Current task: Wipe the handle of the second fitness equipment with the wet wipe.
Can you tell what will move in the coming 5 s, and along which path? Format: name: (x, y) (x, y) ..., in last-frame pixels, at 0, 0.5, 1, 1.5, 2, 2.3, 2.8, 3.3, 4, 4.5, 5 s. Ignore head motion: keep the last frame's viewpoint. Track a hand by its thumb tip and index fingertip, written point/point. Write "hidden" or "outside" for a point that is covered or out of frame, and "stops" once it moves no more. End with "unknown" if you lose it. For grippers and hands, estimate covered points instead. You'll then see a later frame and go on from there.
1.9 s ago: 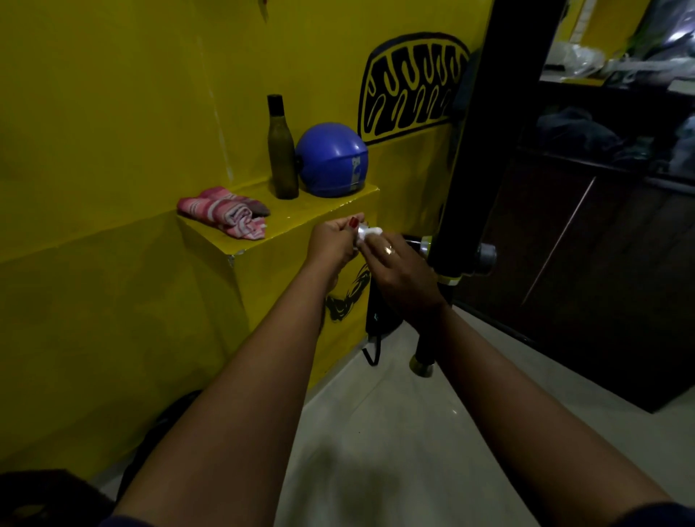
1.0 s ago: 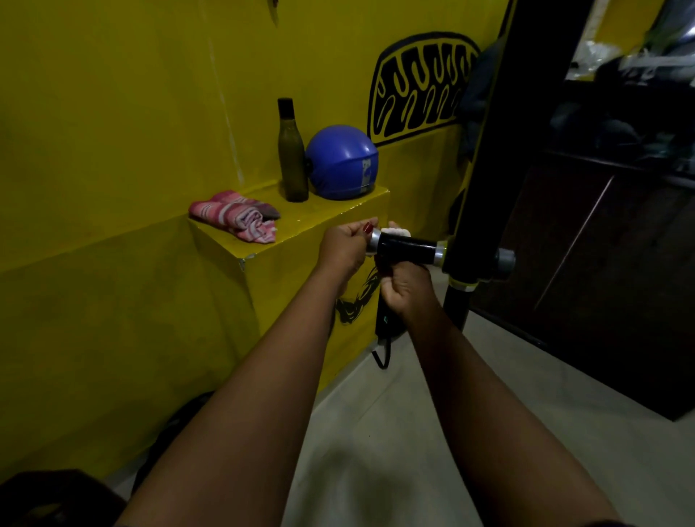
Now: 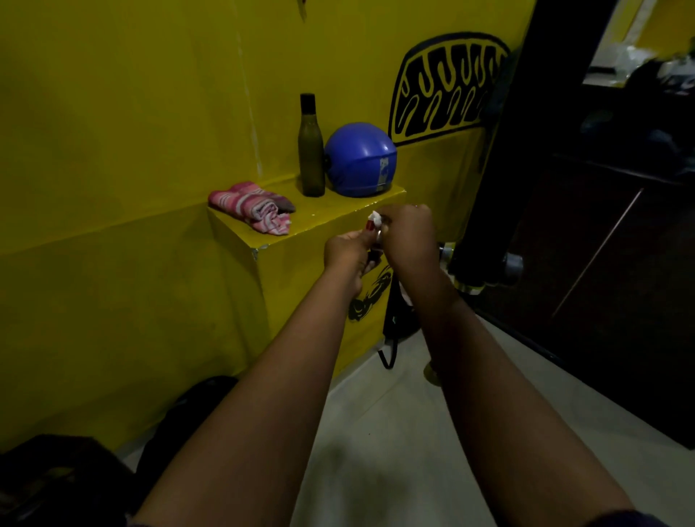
crumpled white wet wipe: (376, 219) (375, 229) (383, 229) (381, 230) (380, 230) (382, 228) (373, 229) (379, 226) (371, 250) (380, 245) (349, 250)
left hand: (377, 228)/(380, 234) (334, 207)/(372, 235) (356, 213)/(372, 235) (371, 231)/(345, 231) (375, 216)/(377, 214) (370, 227)/(366, 219) (374, 229)/(377, 237) (376, 228)/(383, 238) (377, 242)/(384, 249) (386, 246)/(371, 239) (347, 252)/(353, 238)
right hand: (379, 218)/(378, 226) (386, 236)/(383, 230) (393, 232)/(390, 227) (385, 229)/(386, 256) (389, 228)/(378, 214) (412, 211)/(405, 192) (401, 214)/(393, 206) (406, 215)/(398, 205) (413, 206)/(404, 199) (393, 229)/(381, 224) (360, 241)/(358, 229)

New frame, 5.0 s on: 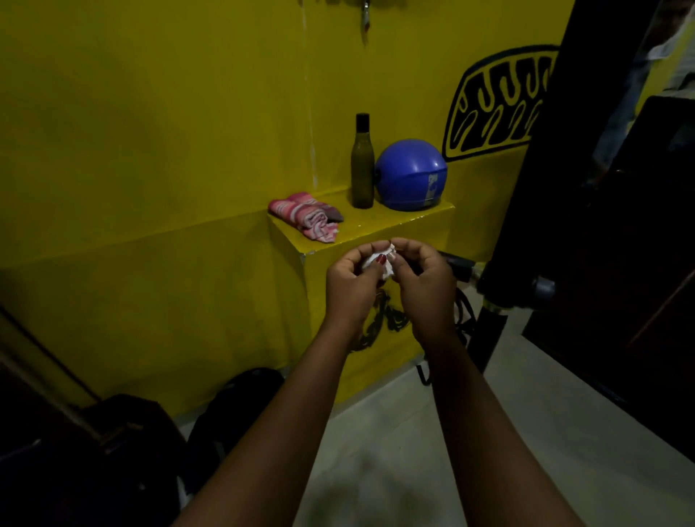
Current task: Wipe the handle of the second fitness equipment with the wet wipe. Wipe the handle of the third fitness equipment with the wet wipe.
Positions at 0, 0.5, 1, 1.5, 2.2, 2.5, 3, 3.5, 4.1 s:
crumpled white wet wipe: (382, 261) (318, 358) hidden hidden hidden hidden hidden hidden hidden
left hand: (380, 263)/(387, 250) (321, 363)/(304, 342) unknown
right hand: (393, 253)/(392, 242) (324, 360)/(313, 357) unknown

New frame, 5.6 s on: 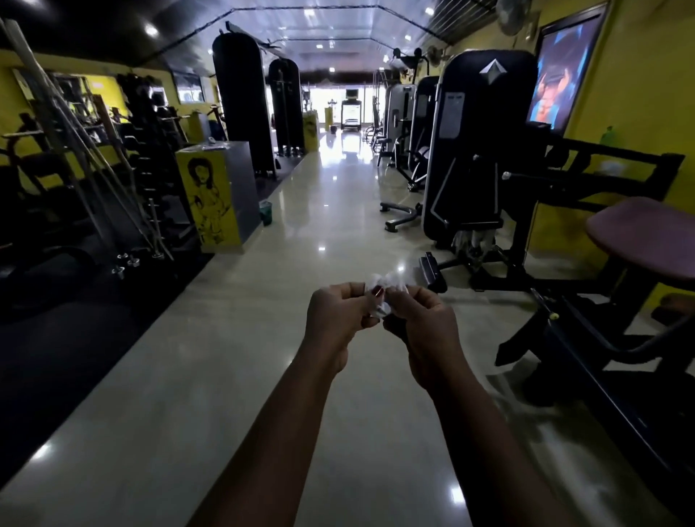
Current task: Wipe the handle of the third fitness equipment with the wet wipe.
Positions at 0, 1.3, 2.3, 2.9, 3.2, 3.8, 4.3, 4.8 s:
crumpled white wet wipe: (386, 292) (368, 164) (361, 145) (370, 139) (377, 133) (404, 137) (417, 150) (417, 158)
left hand: (380, 294)/(378, 294) (365, 160)/(365, 163) (360, 143)/(361, 144) (370, 136)/(370, 138) (377, 132)/(377, 133) (404, 138)/(404, 137) (415, 148)/(415, 149) (414, 158)/(416, 158)
right hand: (388, 292)/(384, 294) (367, 161)/(367, 165) (361, 143)/(361, 144) (371, 137)/(371, 139) (378, 132)/(378, 134) (404, 137)/(404, 137) (418, 150)/(418, 152) (418, 158)/(418, 158)

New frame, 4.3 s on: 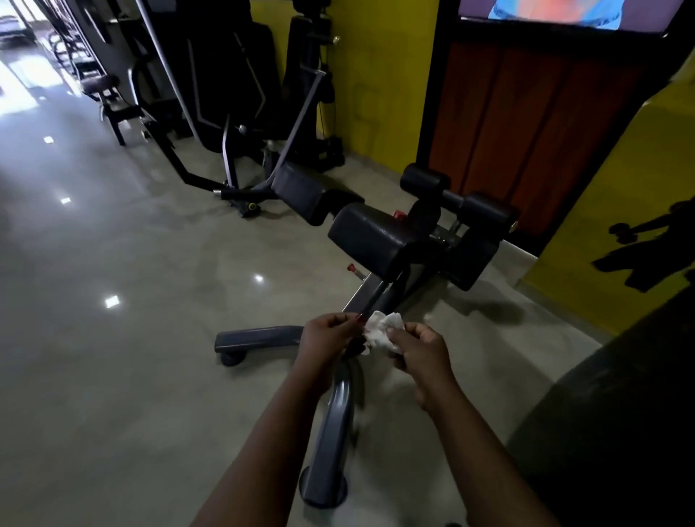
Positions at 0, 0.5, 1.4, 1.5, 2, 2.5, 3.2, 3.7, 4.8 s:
crumpled white wet wipe: (381, 330) (364, 330) (365, 339) (365, 340) (383, 355) (362, 359) (379, 321) (368, 320) hidden
left hand: (361, 323)/(364, 325) (350, 333)/(358, 329) (340, 330)/(349, 331) (344, 332)/(354, 335) (350, 338)/(359, 342) (352, 337)/(360, 340) (371, 346)/(362, 346) (374, 346)/(365, 346) (374, 346)/(366, 337)
right hand: (385, 326)/(387, 333) (374, 332)/(366, 321) (350, 355)/(344, 347) (360, 359)/(355, 350) (384, 364)/(381, 354) (356, 361)/(355, 347) (385, 327)/(381, 316) (375, 323)/(365, 322) (372, 341)/(366, 337)

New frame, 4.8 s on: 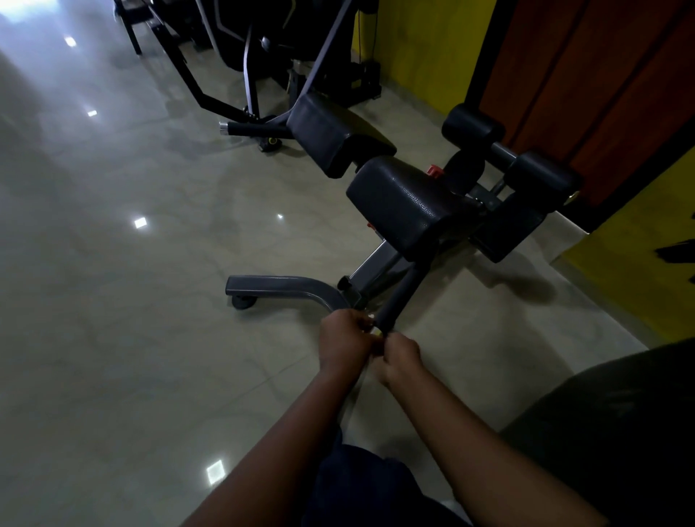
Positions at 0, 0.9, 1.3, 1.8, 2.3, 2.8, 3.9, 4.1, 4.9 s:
crumpled white wet wipe: hidden (409, 304) (400, 294) (381, 305) (384, 303) (386, 301) (413, 303) (417, 280) (413, 278)
left hand: (382, 340)/(374, 327) (375, 335)/(372, 324) (390, 337)/(375, 330) (385, 336)/(374, 327) (388, 338)/(370, 328) (386, 327)/(373, 327) (391, 317)/(383, 320) (394, 313)/(385, 317) (392, 312)/(387, 312)
right hand: (381, 329)/(374, 324) (407, 310)/(409, 305) (406, 299)/(403, 289) (395, 306)/(382, 304) (378, 311)/(363, 310) (406, 289)/(391, 286) (402, 308)/(408, 301) (416, 284)/(414, 277) (424, 281)/(417, 275)

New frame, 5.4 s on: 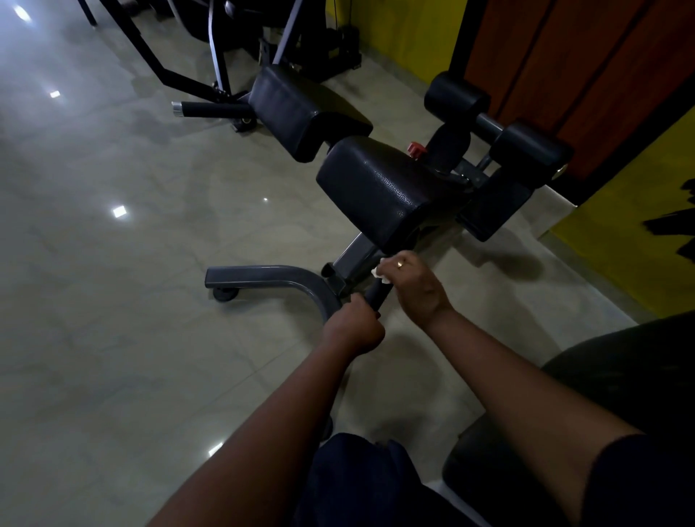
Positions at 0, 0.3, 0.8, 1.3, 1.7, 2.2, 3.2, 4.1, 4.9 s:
crumpled white wet wipe: (380, 273) (377, 273) (390, 267) (403, 281) (409, 264) (394, 262) (385, 258) (374, 281) (373, 324)
left hand: (374, 315)/(361, 305) (374, 315)/(359, 302) (374, 301)/(363, 303) (373, 299)/(360, 289) (376, 296)/(372, 267) (376, 295)/(373, 266) (375, 295)/(371, 267) (376, 276)/(350, 264) (315, 290)/(354, 318)
right hand: (386, 277)/(376, 273) (385, 273)/(377, 270) (401, 282)/(393, 261) (388, 289)/(384, 286) (405, 273)/(405, 269) (397, 268)/(397, 261) (384, 264)/(386, 255) (378, 283)/(375, 277) (369, 328)/(367, 332)

